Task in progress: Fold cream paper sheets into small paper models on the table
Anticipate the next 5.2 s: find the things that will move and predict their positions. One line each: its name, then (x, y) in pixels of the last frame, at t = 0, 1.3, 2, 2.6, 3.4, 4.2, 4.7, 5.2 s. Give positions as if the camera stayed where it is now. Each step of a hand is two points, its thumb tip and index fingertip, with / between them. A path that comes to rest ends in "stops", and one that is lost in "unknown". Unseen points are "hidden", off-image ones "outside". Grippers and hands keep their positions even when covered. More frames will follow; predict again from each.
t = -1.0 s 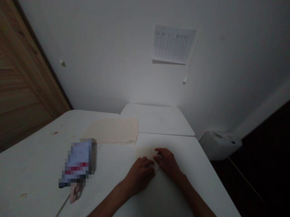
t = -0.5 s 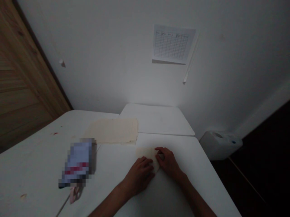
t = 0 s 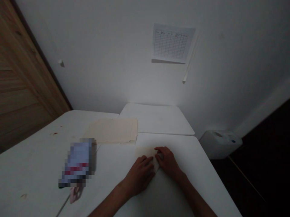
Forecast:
right hand: (158, 155)/(155, 150) (157, 156)/(154, 150) (162, 156)/(159, 154) (163, 178)/(155, 175) (167, 164)/(164, 159) (160, 174)/(158, 173) (163, 173)/(158, 169) (170, 159)/(167, 155)

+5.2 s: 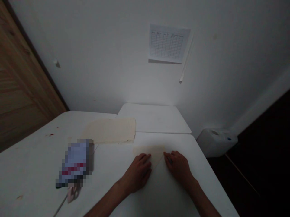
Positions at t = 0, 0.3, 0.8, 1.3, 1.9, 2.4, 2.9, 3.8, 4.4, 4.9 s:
left hand: (148, 170)/(151, 169) (149, 170)/(152, 169) (149, 170)/(155, 164) (149, 170)/(154, 164) (149, 171)/(154, 165) (146, 158)/(149, 160) (146, 154)/(149, 147) (143, 153)/(146, 143) (142, 154)/(144, 148) (141, 154)/(141, 156)
right hand: (167, 157)/(164, 154) (164, 157)/(163, 155) (161, 158)/(158, 153) (158, 152)/(156, 150) (158, 152)/(156, 152) (157, 153)/(154, 148) (157, 154)/(152, 144) (157, 154)/(152, 145) (157, 153)/(155, 149) (159, 153)/(157, 155)

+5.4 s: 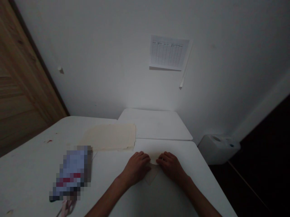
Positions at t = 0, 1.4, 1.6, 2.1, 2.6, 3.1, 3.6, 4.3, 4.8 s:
left hand: (149, 168)/(150, 165) (146, 169)/(150, 168) (146, 169)/(150, 169) (145, 170)/(149, 169) (145, 171)/(150, 170) (145, 171)/(150, 169) (146, 172)/(151, 169) (142, 175)/(150, 165) (140, 176)/(138, 165)
right hand: (159, 162)/(157, 163) (157, 168)/(154, 168) (159, 168)/(155, 166) (165, 167)/(161, 165) (159, 168)/(155, 164) (159, 169)/(156, 161) (168, 165)/(166, 160) (158, 168)/(151, 161) (159, 168)/(152, 161)

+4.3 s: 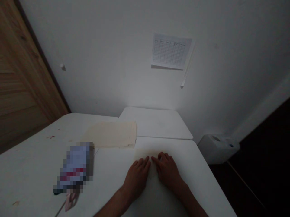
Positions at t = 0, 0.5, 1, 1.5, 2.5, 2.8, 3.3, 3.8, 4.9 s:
left hand: (143, 172)/(151, 162) (141, 173)/(140, 162) (144, 176)/(149, 162) (142, 177)/(143, 161) (140, 157)/(143, 154) (143, 159)/(145, 149) (143, 159)/(143, 155) (143, 156)/(143, 157) (144, 173)/(146, 164)
right hand: (159, 165)/(152, 159) (160, 166)/(153, 159) (160, 167)/(152, 158) (165, 165)/(160, 158) (167, 155)/(164, 150) (158, 160)/(156, 147) (159, 162)/(158, 152) (162, 158)/(162, 157) (161, 171)/(158, 170)

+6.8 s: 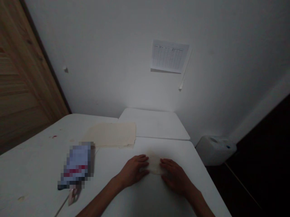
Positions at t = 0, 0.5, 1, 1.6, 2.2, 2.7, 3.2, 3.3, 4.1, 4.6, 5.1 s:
left hand: (148, 173)/(150, 167) (148, 176)/(149, 167) (142, 163)/(140, 168) (138, 166)/(137, 170) (139, 162)/(138, 165) (139, 162)/(138, 166) (139, 162)/(138, 166) (139, 162)/(138, 166) (139, 163)/(140, 161) (144, 166)/(145, 161) (142, 168)/(145, 164)
right hand: (165, 177)/(160, 165) (166, 168)/(162, 168) (164, 163)/(163, 162) (166, 167)/(164, 167) (164, 163)/(163, 156) (159, 169)/(153, 166) (156, 175)/(150, 168) (155, 175)/(151, 168) (155, 175)/(150, 166) (157, 168)/(155, 157) (156, 169)/(154, 161)

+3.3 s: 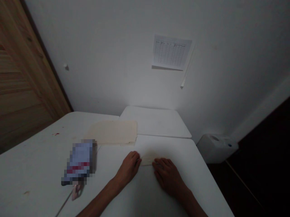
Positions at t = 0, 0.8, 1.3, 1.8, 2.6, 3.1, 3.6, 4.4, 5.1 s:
left hand: (140, 159)/(140, 163) (140, 160)/(142, 159) (146, 164)/(147, 158) (144, 165)/(146, 161) (144, 166)/(150, 166) (148, 171)/(152, 170) (147, 170)/(152, 170) (148, 169)/(152, 170) (139, 164)/(143, 164)
right hand: (157, 172)/(152, 165) (157, 172)/(152, 163) (159, 166)/(156, 155) (157, 167)/(155, 158) (157, 164)/(155, 159) (158, 163)/(156, 160) (160, 176)/(154, 169) (169, 170)/(165, 167) (160, 170)/(155, 167)

